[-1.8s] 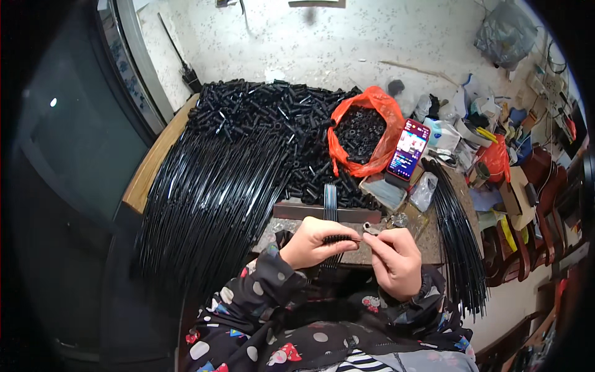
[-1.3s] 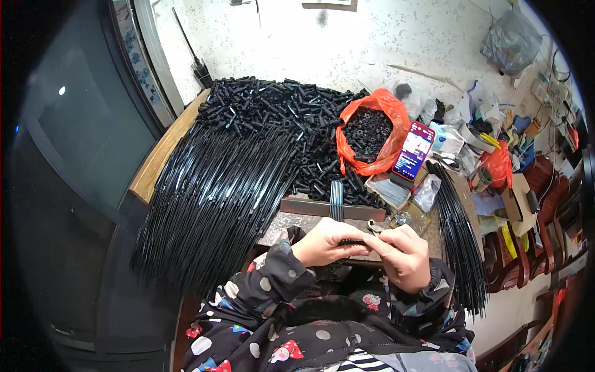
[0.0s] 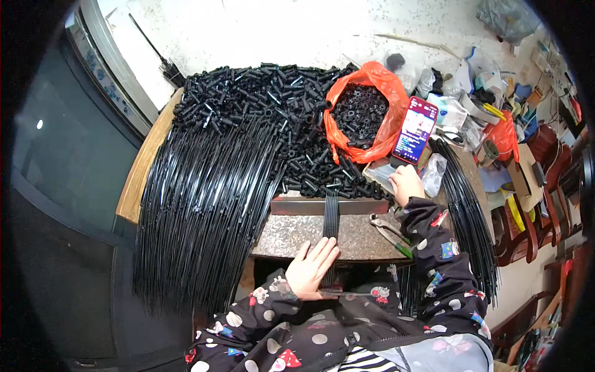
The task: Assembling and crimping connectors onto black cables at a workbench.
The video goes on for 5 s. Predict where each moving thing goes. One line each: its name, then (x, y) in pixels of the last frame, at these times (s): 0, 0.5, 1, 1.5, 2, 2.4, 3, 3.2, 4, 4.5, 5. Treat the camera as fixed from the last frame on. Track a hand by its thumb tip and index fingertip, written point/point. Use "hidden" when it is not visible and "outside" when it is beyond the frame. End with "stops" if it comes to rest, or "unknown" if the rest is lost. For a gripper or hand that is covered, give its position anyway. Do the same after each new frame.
bundle of thin black rods: (330, 249) (331, 255) (331, 262) (332, 268) (335, 266) (336, 264) (335, 256) (333, 256) (335, 264) stops
thin metal wire: hidden hidden hidden (322, 330) (334, 334) (343, 337) (332, 321) (328, 315) (334, 329) (338, 338) (338, 334)
thin metal wire: hidden (381, 174) (336, 206) (333, 206) (339, 204) (342, 203) (333, 199) (385, 174) (335, 207) stops
right hand: (398, 188)/(399, 186) (395, 193)/(390, 186) (369, 219)/(364, 214) (366, 219)/(361, 214) (379, 222)/(371, 214) (375, 219)/(369, 213) (358, 203)/(359, 196) (393, 193)/(396, 186) (369, 218)/(363, 213) stops

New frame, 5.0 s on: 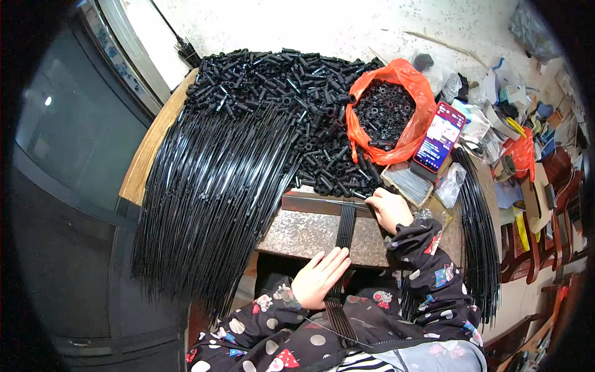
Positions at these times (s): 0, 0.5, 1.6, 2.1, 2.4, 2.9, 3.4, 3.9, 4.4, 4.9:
bundle of thin black rods: (340, 266) (342, 264) (346, 256) (345, 260) (423, 307) (334, 221) (369, 248) (349, 291) (342, 296) (340, 301)
thin metal wire: (344, 203) (348, 203) (342, 197) hidden hidden hidden hidden hidden (365, 241) (357, 235)
left hand: (342, 307)/(353, 268) (343, 306)/(355, 268) (351, 301)/(359, 262) (355, 293)/(361, 256) (363, 283)/(379, 270) (309, 220)/(332, 225) (384, 251)/(375, 209) (371, 259)/(396, 226) (339, 141)/(335, 130) (320, 178)/(317, 175)
right hand: (379, 217)/(375, 211) (384, 215)/(379, 211) (370, 206)/(370, 202) (380, 307)/(358, 301) (524, 361)/(518, 357) (418, 215)/(399, 214) (378, 239)/(365, 239) (374, 253)/(364, 251) (366, 252)/(357, 252) (366, 247)/(359, 246)

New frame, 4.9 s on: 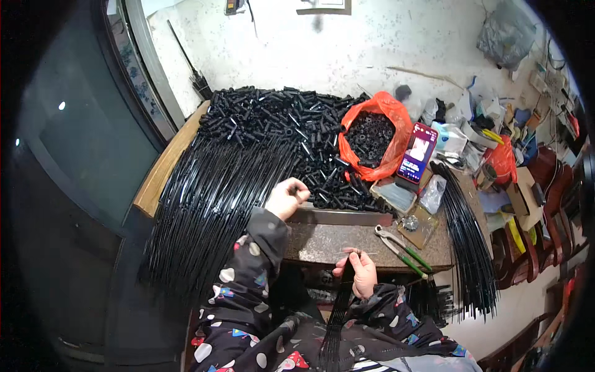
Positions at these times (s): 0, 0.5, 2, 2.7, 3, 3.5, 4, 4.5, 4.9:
bundle of thin black rods: (338, 314) (338, 314) (334, 329) (334, 329) (330, 332) (333, 332) stops
black plastic tube connector: hidden (317, 194) (323, 250) (332, 264) (326, 265) (327, 268) (321, 273) (332, 264) (339, 247)
black plastic tube connector: hidden hidden (296, 256) (302, 268) (294, 272) (299, 275) (292, 274) (309, 263) hidden
thin metal wire: (351, 252) (353, 255) (348, 265) (349, 266) (342, 267) (338, 269) (335, 273) (337, 267) hidden
left hand: (315, 203)/(313, 201) (320, 207)/(321, 201) (327, 266)/(332, 256) (335, 281)/(340, 271) (328, 283)/(332, 269) (333, 285)/(335, 274) (323, 291)/(329, 283) (331, 281)/(336, 278) (347, 250)/(357, 246)
right hand: (360, 262)/(353, 262) (357, 268)/(353, 267) (356, 274)/(354, 274) (346, 280)/(352, 274) (340, 282)/(346, 275) (340, 283)/(340, 278) (335, 291)/(323, 287) (342, 279)/(335, 279) (348, 280)/(346, 283)

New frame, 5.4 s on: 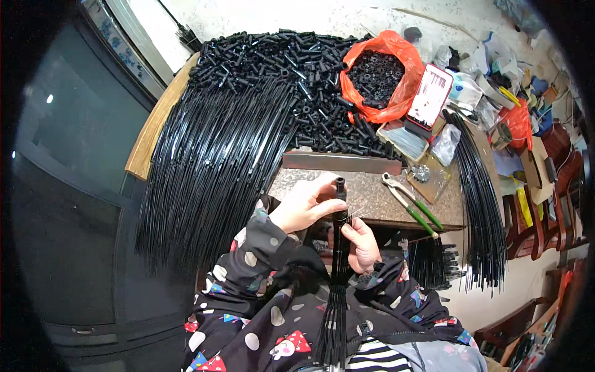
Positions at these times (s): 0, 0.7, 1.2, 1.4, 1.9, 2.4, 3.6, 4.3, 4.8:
bundle of thin black rods: (337, 290) (340, 289) (339, 288) (339, 286) (340, 285) (337, 288) (337, 218) (333, 221) (310, 200)
black plastic tube connector: (341, 197) (347, 211) (354, 216) (341, 213) (344, 213) (338, 253) (341, 195) (335, 205) (308, 185)
thin metal wire: hidden hidden hidden (356, 222) (360, 225) (353, 243) (355, 211) hidden hidden
left hand: (346, 215)/(347, 200) (350, 247)/(355, 222) (348, 244)/(353, 224) (339, 243)/(344, 230) (343, 245)/(343, 231) (337, 260)/(342, 249) (354, 237)/(354, 217) (355, 231)/(355, 227) (346, 214)/(337, 205)
right hand: (351, 233)/(348, 234) (356, 241)/(348, 235) (363, 245)/(354, 236) (352, 244)/(347, 242) (353, 244)/(345, 240) (349, 270)/(338, 264) (345, 234)/(358, 222) (350, 232)/(358, 206) (391, 233)/(396, 218)

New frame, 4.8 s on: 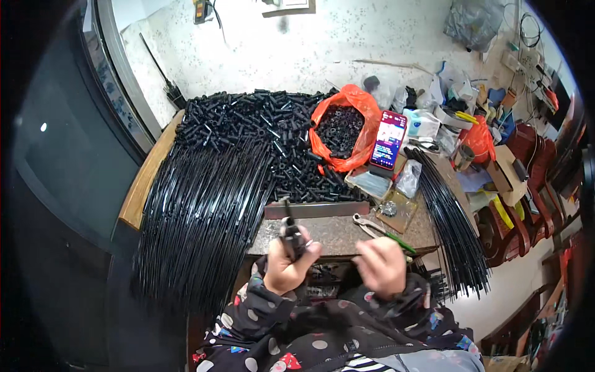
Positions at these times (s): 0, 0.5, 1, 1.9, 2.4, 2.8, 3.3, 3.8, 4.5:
bundle of thin black rods: (294, 246) (306, 233) (279, 235) (297, 231) (294, 234) (295, 229) (287, 235) (277, 232) (275, 236)
green-handled pincers: (381, 232) (363, 241) (342, 263) (351, 262) (351, 261) (339, 279) (340, 269) (349, 251) (344, 252)
black plastic tube connector: (291, 232) (310, 222) (280, 217) (309, 211) (307, 214) (311, 207) (286, 214) (274, 218) (279, 220)
left hand: (326, 254)/(317, 248) (347, 261)/(321, 208) (327, 275)/(289, 209) (345, 278)/(322, 230) (347, 286)/(323, 223) (340, 270)/(326, 239) (345, 260)/(327, 230) (314, 250)/(303, 237) (295, 260)/(299, 246)
right hand: (370, 267)/(372, 254) (382, 283)/(382, 276) (390, 293)/(383, 286) (381, 284)/(375, 261) (377, 285)/(371, 261) (367, 309)/(343, 285) (351, 298)/(347, 289) (374, 295)/(368, 274) (398, 282)/(391, 267)

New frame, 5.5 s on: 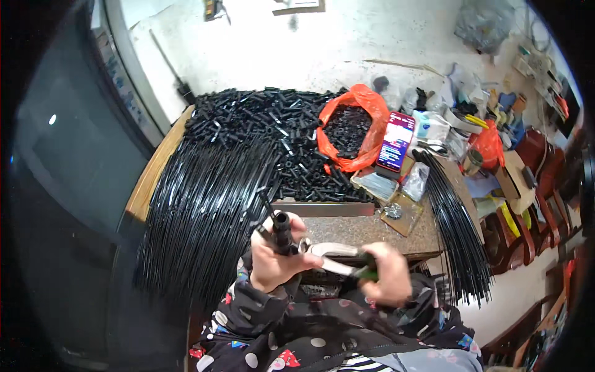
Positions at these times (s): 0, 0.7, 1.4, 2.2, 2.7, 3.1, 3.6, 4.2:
bundle of thin black rods: (281, 238) (302, 235) (292, 243) (297, 242) (301, 238) (305, 240) (278, 255) (299, 253)
green-handled pincers: (339, 259) (351, 275) (350, 276) (349, 279) (349, 277) (339, 282) (406, 214) (391, 208)
black plastic tube connector: (282, 228) (311, 221) (300, 228) (309, 227) (314, 221) (318, 233) (276, 250) (302, 248)
left hand: (325, 271)/(304, 236) (351, 269)/(331, 239) (353, 266)/(326, 238) (350, 282)/(332, 239) (350, 267)/(329, 249) (349, 265)/(333, 250) (329, 278)/(316, 245) (344, 281)/(333, 251)
right hand: (372, 285)/(368, 261) (370, 309)/(350, 287) (370, 305)/(348, 287) (366, 322)/(355, 303) (368, 311)/(348, 287) (347, 323)/(341, 320) (410, 236)/(412, 223) (410, 235)/(411, 221)

